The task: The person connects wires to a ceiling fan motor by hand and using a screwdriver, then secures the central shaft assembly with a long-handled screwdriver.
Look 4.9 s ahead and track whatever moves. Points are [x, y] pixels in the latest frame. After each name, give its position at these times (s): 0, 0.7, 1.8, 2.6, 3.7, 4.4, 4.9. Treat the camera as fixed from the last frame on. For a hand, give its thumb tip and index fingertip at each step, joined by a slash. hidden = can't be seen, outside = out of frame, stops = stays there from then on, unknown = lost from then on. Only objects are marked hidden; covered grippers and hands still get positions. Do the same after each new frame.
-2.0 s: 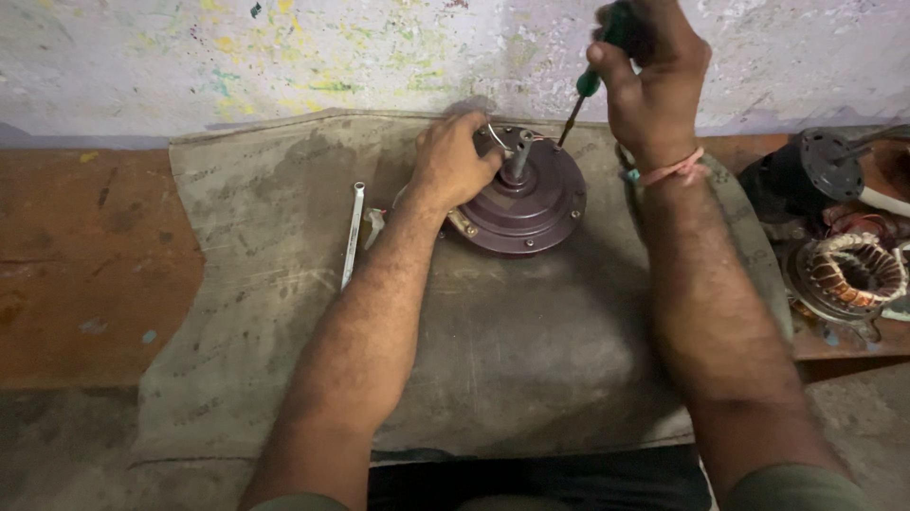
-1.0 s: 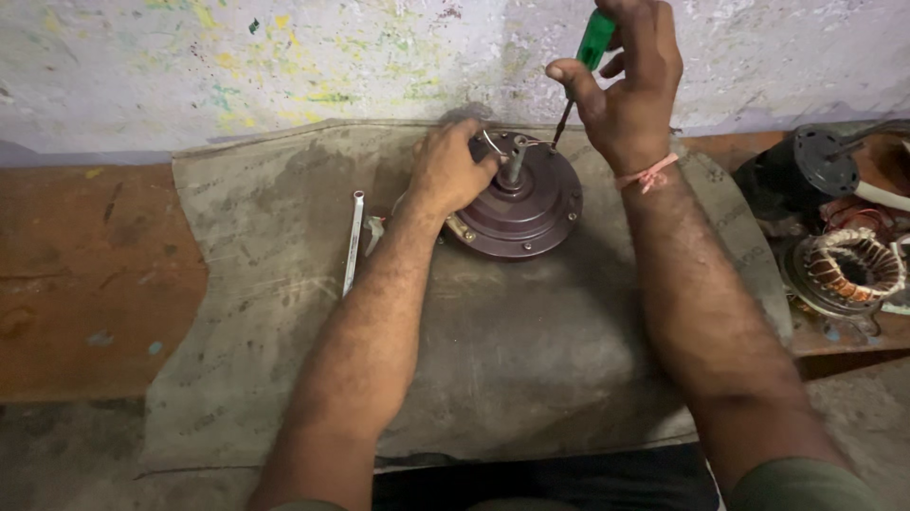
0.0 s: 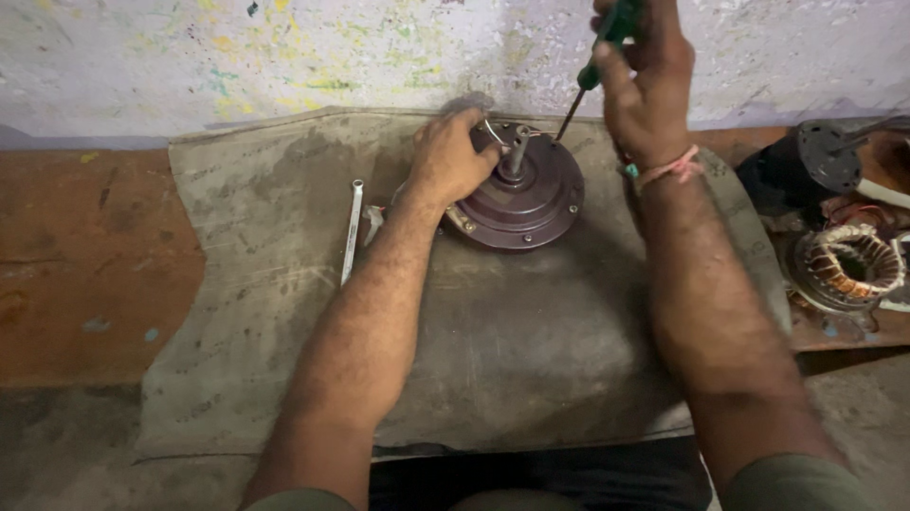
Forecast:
green-handled screwdriver: [594, 65] [705, 19] hidden [628, 201] stops
right hand: [592, 34]/outside [676, 24]/outside [551, 139]/[556, 131] [551, 133]/[556, 121] [566, 132]/[569, 121] [624, 134]/[631, 124] [605, 142]/[627, 130]

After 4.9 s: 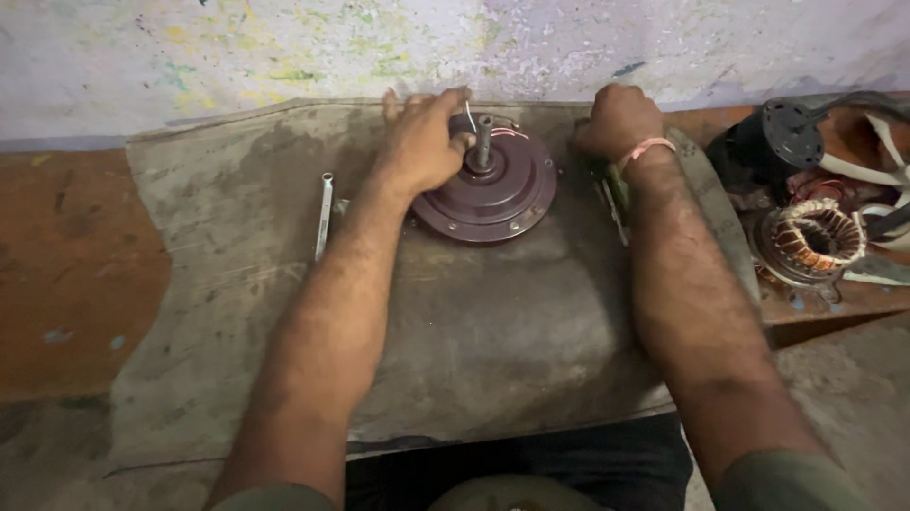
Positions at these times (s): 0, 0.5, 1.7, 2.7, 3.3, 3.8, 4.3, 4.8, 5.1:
green-handled screwdriver: [609, 187] [631, 91] [573, 67] [565, 67] [547, 67] [563, 69] [566, 65] [551, 62] [547, 69]
left hand: [475, 141]/[464, 92] [477, 146]/[464, 108] [480, 141]/[458, 111] [481, 143]/[459, 114] [481, 141]/[459, 114] [481, 142]/[466, 118] stops
right hand: [584, 129]/[605, 117] [691, 31]/[676, 32] [563, 49]/outside [555, 49]/outside [547, 28]/[584, 3] outside/[597, 4] outside/[592, 11] outside outside

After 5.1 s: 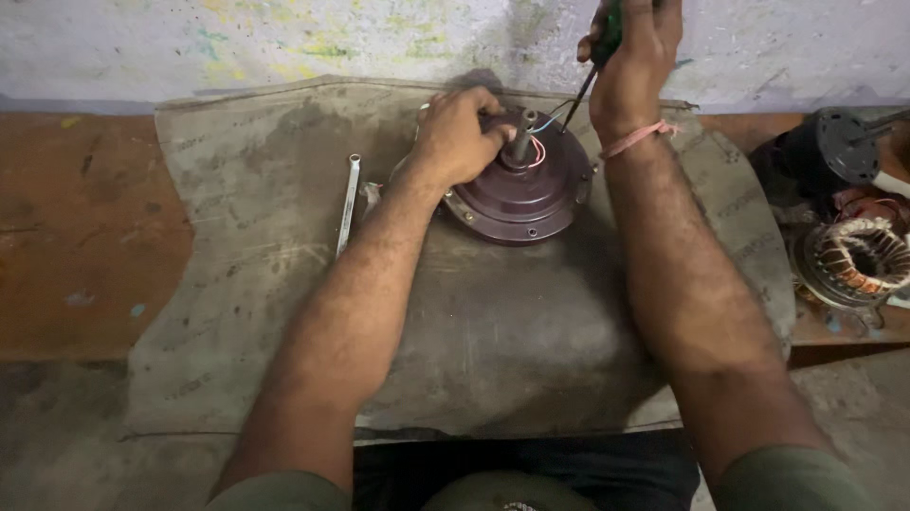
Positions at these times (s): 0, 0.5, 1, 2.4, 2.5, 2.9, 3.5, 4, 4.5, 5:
green-handled screwdriver: [599, 57] [597, 59] [606, 62] [605, 63] [606, 63] [604, 62] [608, 110] [618, 163] stops
right hand: outside outside/[607, 1] outside/[632, 2] outside/[612, 17] outside/[617, 19] outside/[607, 25] [605, 122]/[623, 105] [559, 122]/[568, 121] [565, 116]/[579, 107] [568, 124]/[567, 116]

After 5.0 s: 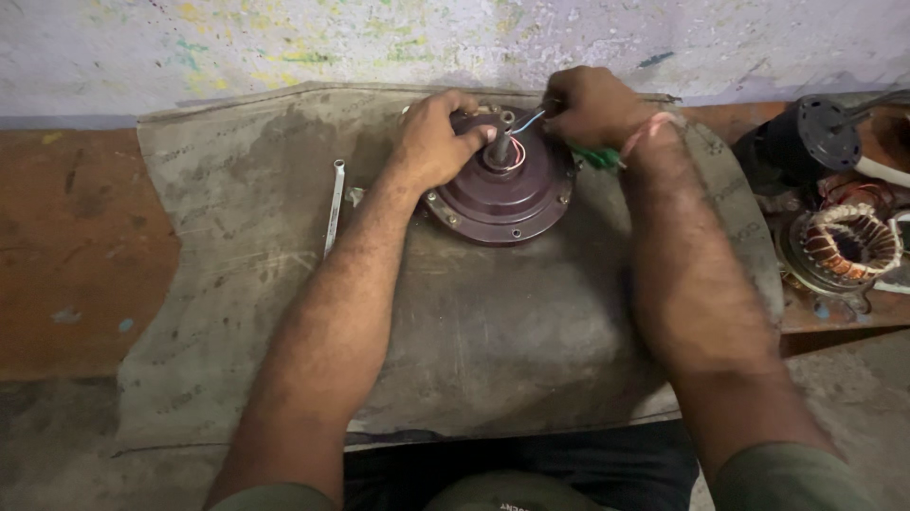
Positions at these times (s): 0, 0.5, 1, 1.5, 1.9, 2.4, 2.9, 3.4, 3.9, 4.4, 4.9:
green-handled screwdriver: [606, 158] [606, 158] [606, 158] [606, 158] [606, 158] [606, 158] [606, 158] [606, 158] [606, 158] [606, 158] [601, 130]
left hand: [492, 135]/[471, 107] [490, 134]/[471, 107] [490, 135]/[470, 109] [491, 136]/[470, 109] [490, 135]/[470, 107] [491, 137]/[472, 109] [490, 135]/[472, 108] [490, 135]/[471, 107] [491, 135]/[471, 109] [489, 137]/[469, 110] [479, 153]/[458, 108]
right hand: [554, 121]/[552, 113] [549, 119]/[547, 112] [548, 118]/[550, 113] [544, 120]/[553, 110] [547, 108]/[555, 101] [550, 121]/[544, 111] [553, 122]/[542, 114] [552, 132]/[546, 113] [570, 129]/[567, 118] [600, 127]/[598, 114] [592, 130]/[595, 112]

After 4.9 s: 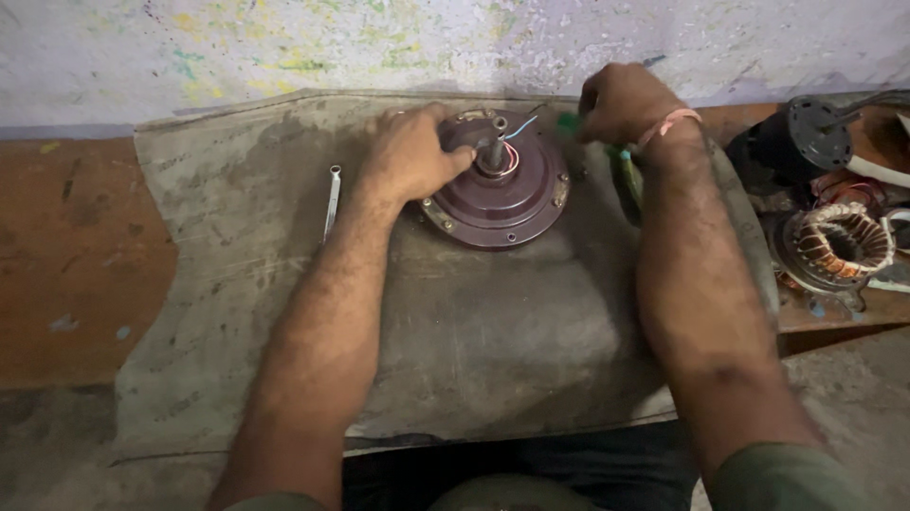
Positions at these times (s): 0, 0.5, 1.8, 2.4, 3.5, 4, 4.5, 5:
green-handled screwdriver: [590, 133] [616, 58] [573, 52] [569, 55] [556, 62] [551, 61] [544, 52] [555, 53]
left hand: [471, 158]/[449, 113] [471, 141]/[454, 97] [487, 143]/[462, 90] [486, 141]/[465, 94] [486, 142]/[466, 96] [487, 142]/[466, 98] [483, 141]/[475, 114] [486, 143]/[469, 121]
right hand: [584, 133]/[586, 115] [617, 30]/[625, 25] [587, 41]/outside [582, 51]/[587, 15] [571, 53]/[572, 14] [563, 52]/[567, 11] outside/[553, 1] outside

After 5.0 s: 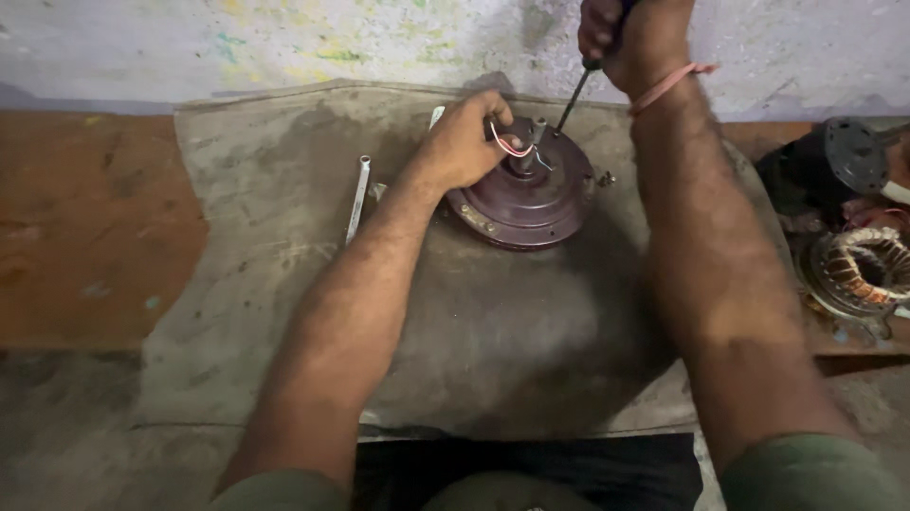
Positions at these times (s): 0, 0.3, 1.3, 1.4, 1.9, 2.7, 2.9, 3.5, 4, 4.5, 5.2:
green-handled screwdriver: [594, 57] [590, 61] [596, 64] [598, 64] [599, 65] [599, 62] [601, 62] [602, 64] [599, 65] [598, 73] [615, 154]
right hand: outside/[624, 6] outside outside outside outside outside outside/[624, 0] outside/[622, 4] outside/[612, 16] [675, 0]/[613, 33] [604, 133]/[622, 114]

